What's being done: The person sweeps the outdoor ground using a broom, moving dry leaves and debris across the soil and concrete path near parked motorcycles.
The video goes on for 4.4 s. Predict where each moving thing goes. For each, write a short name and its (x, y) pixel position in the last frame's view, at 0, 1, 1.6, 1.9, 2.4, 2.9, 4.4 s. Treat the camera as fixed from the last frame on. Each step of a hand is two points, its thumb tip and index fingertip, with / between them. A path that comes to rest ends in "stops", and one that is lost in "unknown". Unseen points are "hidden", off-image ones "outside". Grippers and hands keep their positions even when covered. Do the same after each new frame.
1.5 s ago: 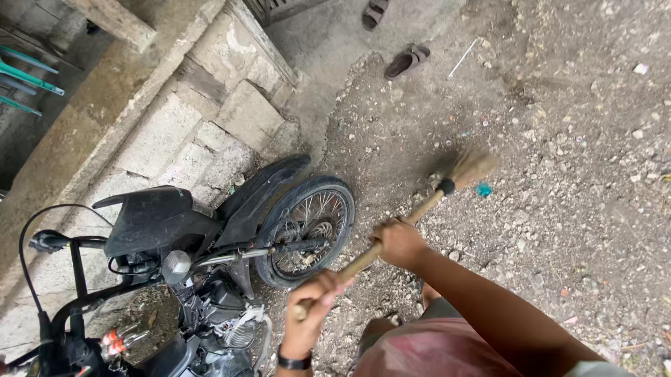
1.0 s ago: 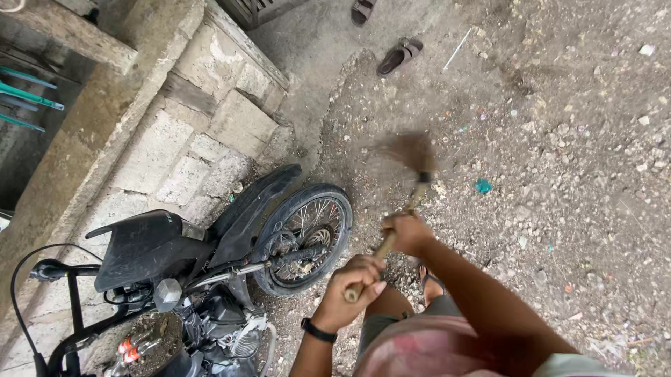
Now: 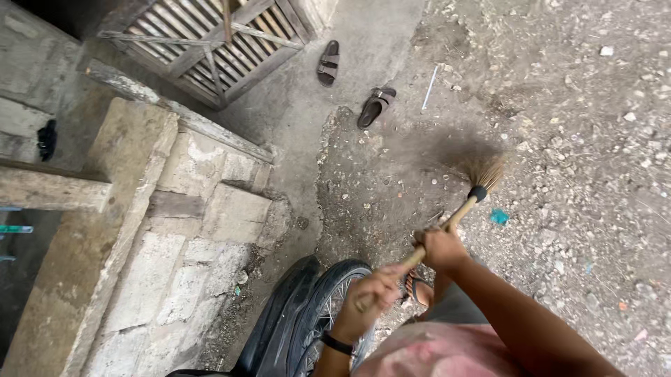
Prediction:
stick broom with wooden handle: (449, 225) (431, 114) (496, 91) (433, 41) (435, 10) outside outside
left hand: (400, 300)/(391, 304) (327, 177)/(336, 186) (393, 124)/(402, 126) (401, 93)/(397, 102) (344, 35)/(353, 42) outside/(357, 2) outside
right hand: (415, 252)/(415, 245) (378, 161)/(381, 161) (439, 133)/(445, 136) (394, 85)/(403, 87) (392, 64)/(394, 57) (394, 37)/(398, 38) outside

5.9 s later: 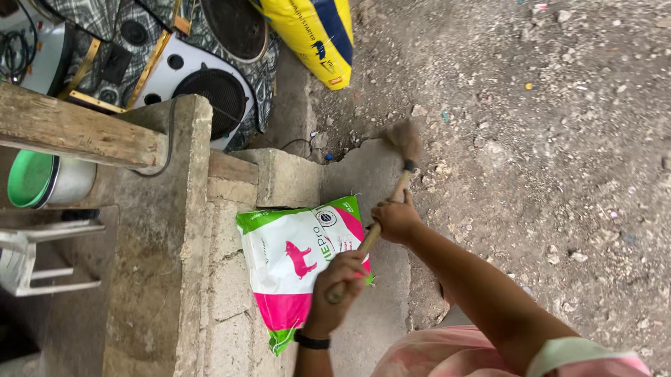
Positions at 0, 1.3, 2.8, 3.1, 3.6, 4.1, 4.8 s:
stick broom with wooden handle: (386, 212) (388, 93) outside outside outside outside outside
left hand: (366, 280)/(355, 284) (317, 101)/(306, 104) outside outside outside outside outside
right hand: (370, 229)/(377, 223) (372, 126)/(376, 124) outside outside outside outside outside

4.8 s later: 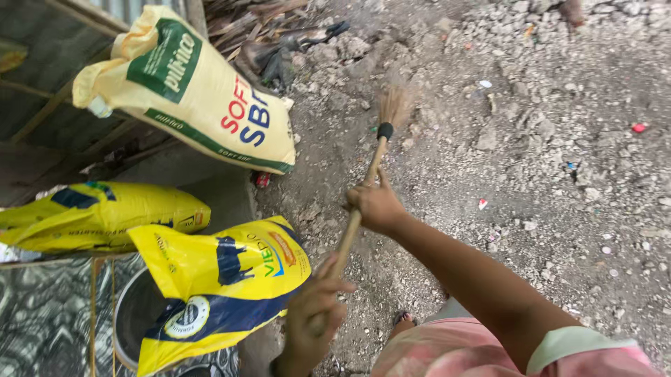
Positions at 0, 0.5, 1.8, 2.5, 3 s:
stick broom with wooden handle: (363, 199) (428, 167) (556, 234) (575, 284) outside
left hand: (344, 305)/(334, 312) (356, 251)/(348, 265) (477, 76)/(455, 87) (618, 102)/(580, 102) outside
right hand: (346, 209)/(353, 209) (397, 172)/(404, 160) (490, 191)/(490, 191) (539, 216)/(541, 218) (656, 212)/(655, 218)

